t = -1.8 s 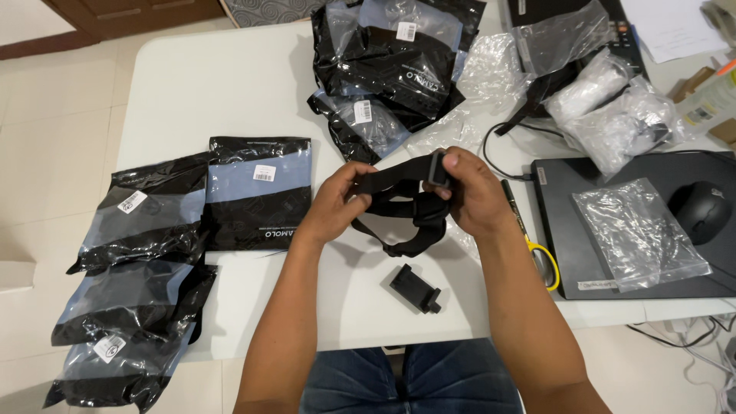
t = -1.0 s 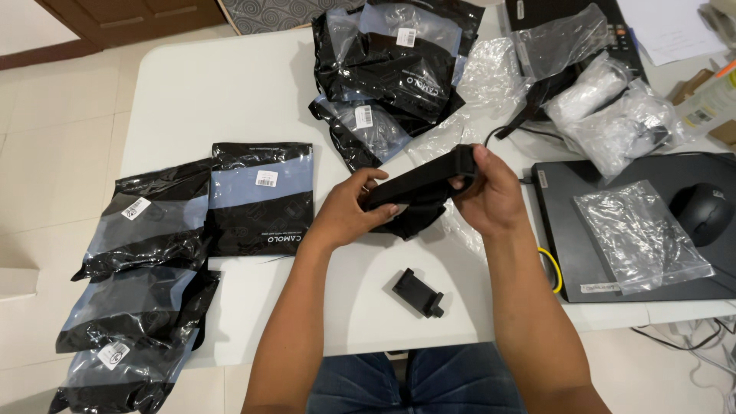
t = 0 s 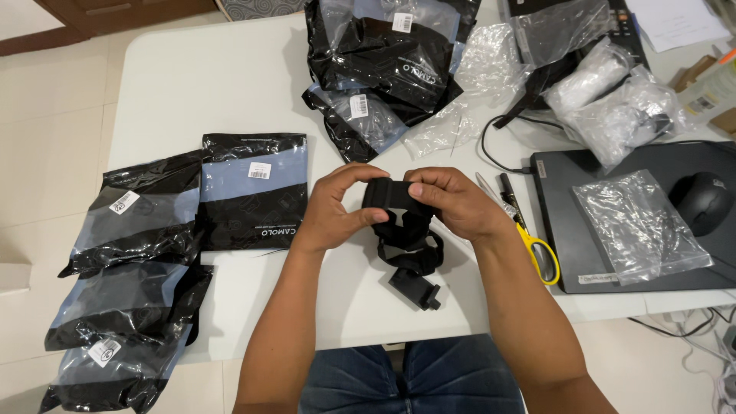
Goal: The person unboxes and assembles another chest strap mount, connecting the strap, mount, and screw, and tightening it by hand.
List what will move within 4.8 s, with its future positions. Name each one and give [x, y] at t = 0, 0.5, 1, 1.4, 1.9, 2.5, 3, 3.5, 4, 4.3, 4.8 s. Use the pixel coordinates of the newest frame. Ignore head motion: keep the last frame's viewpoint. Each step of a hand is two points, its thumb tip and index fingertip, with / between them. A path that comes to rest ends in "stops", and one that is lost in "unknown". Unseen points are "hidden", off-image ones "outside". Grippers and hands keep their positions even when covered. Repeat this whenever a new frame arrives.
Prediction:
black strap harness with mount: [403, 221] [401, 222] [415, 210] [413, 184] [389, 202] [416, 168] [448, 81] [416, 126] [494, 155] [452, 136] [476, 165]
left hand: [391, 216]/[386, 172] [394, 216]/[385, 170] [408, 225]/[403, 179] [371, 194]/[375, 161] [336, 173]/[361, 158] [406, 144]/[430, 102] [412, 23]/[420, 19] [340, 146]/[353, 154] [478, 177]/[426, 82] [441, 84]/[443, 44] [420, 100]/[406, 107]
right hand: [413, 188]/[406, 199] [406, 198]/[402, 207] [436, 159]/[430, 166] [477, 134]/[474, 152] [443, 167]/[436, 131] [427, 155]/[407, 152] [420, 154]/[428, 123] [468, 141]/[478, 92] [522, 117]/[495, 71] [484, 79]/[483, 2] [504, 136]/[507, 95]

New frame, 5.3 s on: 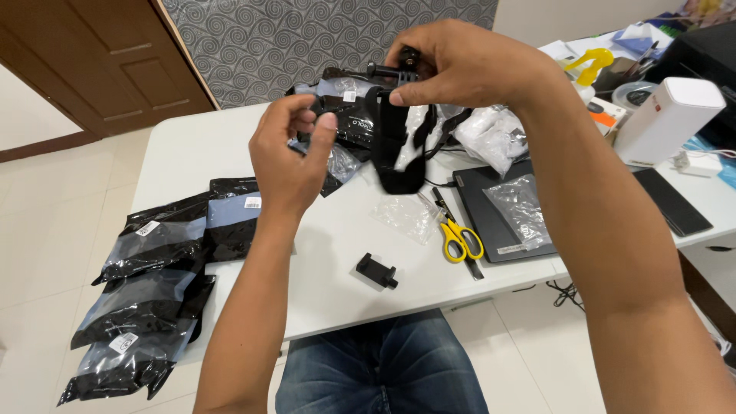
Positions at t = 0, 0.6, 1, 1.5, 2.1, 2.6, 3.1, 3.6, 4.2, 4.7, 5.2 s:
black strap harness with mount: [393, 129] [372, 120] [382, 123] [357, 150] [338, 187] [340, 208] [338, 207] [329, 201] [334, 212] [327, 208] [332, 211]
black phone clamp: [376, 271] [376, 271] [376, 271] [376, 271] [376, 271] [376, 271] [376, 271] [376, 271] [376, 271] [376, 271] [374, 249]
left hand: [327, 118]/[315, 102] [372, 152]/[338, 128] [387, 174]/[363, 142] [351, 163]/[328, 116] [332, 177]/[324, 161] [337, 187]/[335, 179] [343, 189]/[341, 186] [311, 174]/[326, 183] [321, 177]/[337, 186] [321, 183]/[322, 179] [336, 185]/[334, 178]
right hand: [396, 100]/[395, 87] [374, 90]/[368, 68] [384, 96]/[380, 70] [384, 124]/[372, 109] [358, 169]/[365, 160] [357, 173]/[353, 148] [351, 183]/[347, 181] [334, 196]/[342, 180] [339, 202]/[341, 215] [368, 218]/[374, 199] [374, 259]/[360, 237]

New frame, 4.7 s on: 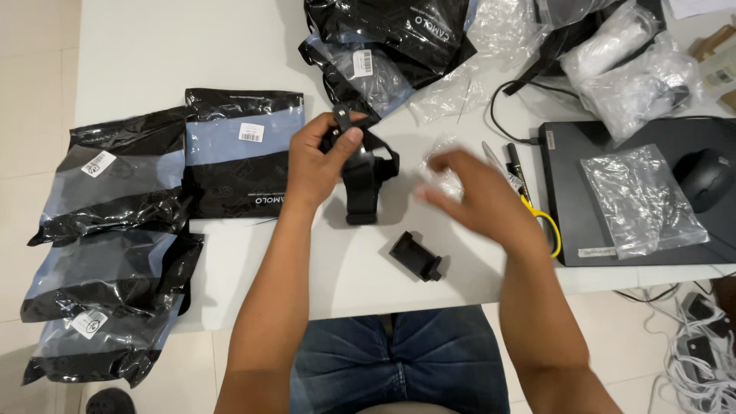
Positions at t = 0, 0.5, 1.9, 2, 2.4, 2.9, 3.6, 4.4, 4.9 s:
black strap harness with mount: [362, 170] [370, 176] [380, 175] [379, 167] [371, 154] stops
black phone clamp: [415, 256] [420, 234] [401, 134] stops
left hand: [359, 131]/[360, 121] [382, 138]/[380, 125] [359, 132]/[378, 113] [366, 137]/[375, 118] [361, 137]/[369, 117] [367, 138]/[371, 120] [368, 141]/[372, 128] stops
right hand: [422, 196]/[430, 162] [420, 252]/[406, 221] [395, 135]/[390, 112] [398, 134]/[399, 106] [399, 163]/[400, 113] [403, 159]/[402, 116] [417, 138]/[407, 120] [426, 119]/[417, 143] [421, 132]/[405, 129]

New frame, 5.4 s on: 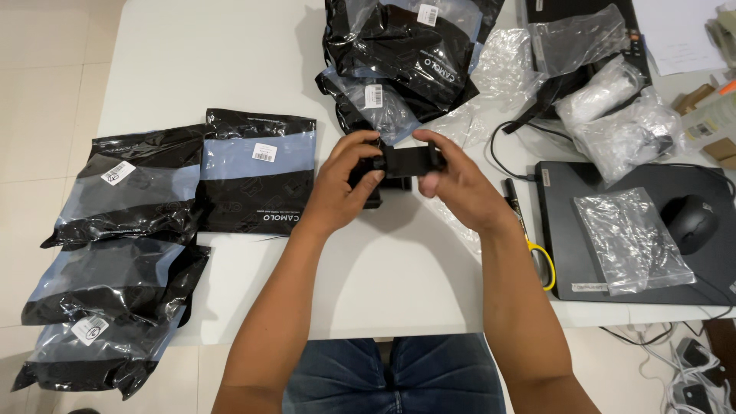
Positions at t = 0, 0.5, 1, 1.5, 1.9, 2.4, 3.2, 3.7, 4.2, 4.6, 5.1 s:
black strap harness with mount: [377, 184] [384, 187] [383, 189] [383, 190] [387, 197] [384, 201] [386, 199] [379, 196] [364, 226] [358, 223] [366, 233]
left hand: [380, 167]/[382, 153] [367, 156]/[371, 153] [379, 166]/[386, 155] [377, 165]/[377, 154] [380, 168]/[383, 161] [374, 164]/[378, 159] [378, 187]/[383, 140] [370, 171]/[372, 156] [368, 158]/[392, 162] [362, 165]/[380, 173] [380, 167]/[397, 169]
right hand: [422, 179]/[418, 139] [427, 163]/[414, 150] [444, 147]/[414, 162] [444, 148]/[423, 170] [446, 147]/[427, 144] [434, 155]/[420, 161] [441, 154]/[432, 140] [439, 150]/[417, 158] [409, 187]/[418, 155] [424, 182]/[430, 157] [430, 175]/[434, 148]

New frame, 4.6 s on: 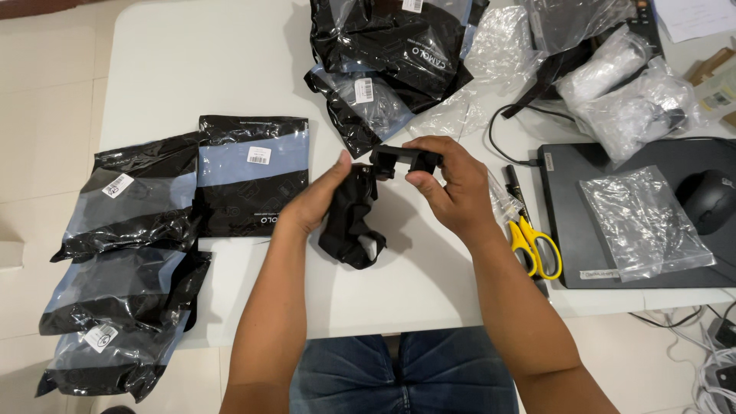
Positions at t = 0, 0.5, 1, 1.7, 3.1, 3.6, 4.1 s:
black strap harness with mount: [351, 219] [359, 228] [372, 216] [364, 221] [370, 235] [394, 238] [401, 234]
black phone clamp: [406, 160] [399, 153] [404, 153] [393, 157] [417, 167] [425, 155] [427, 154]
left hand: [348, 160]/[372, 167] [367, 161]/[386, 161] [366, 167]/[371, 161] [356, 153]/[375, 157] [386, 169]/[403, 174] [397, 168]/[427, 180] [398, 175]/[410, 176]
right hand: [410, 174]/[415, 148] [416, 166]/[420, 138] [434, 143]/[424, 145] [396, 169]/[399, 139] [415, 162]/[428, 162] [408, 156]/[416, 166] [420, 158]/[412, 158]

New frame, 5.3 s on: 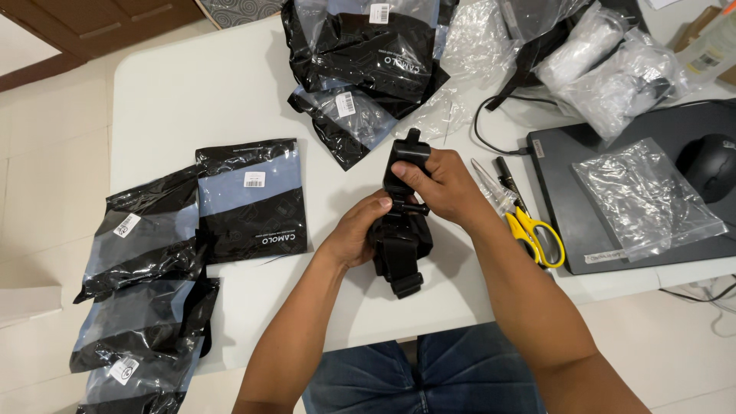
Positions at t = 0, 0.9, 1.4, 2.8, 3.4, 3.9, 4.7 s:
black strap harness with mount: [400, 241] [395, 226] [385, 186] [371, 189] [370, 188] [383, 179] [389, 193]
black phone clamp: [407, 161] [355, 147] [344, 172] [332, 184] [335, 189] [358, 152] [410, 122]
left hand: [390, 203]/[410, 195] [380, 195]/[373, 167] [352, 181]/[360, 150] [351, 179]/[362, 165] [360, 182]/[365, 166] [365, 183]/[365, 165] [411, 224]/[397, 177]
right hand: [405, 168]/[395, 169] [398, 148]/[389, 147] [377, 171]/[378, 149] [364, 185]/[361, 171] [374, 183]/[363, 173] [367, 189]/[370, 148] [405, 147]/[399, 150]

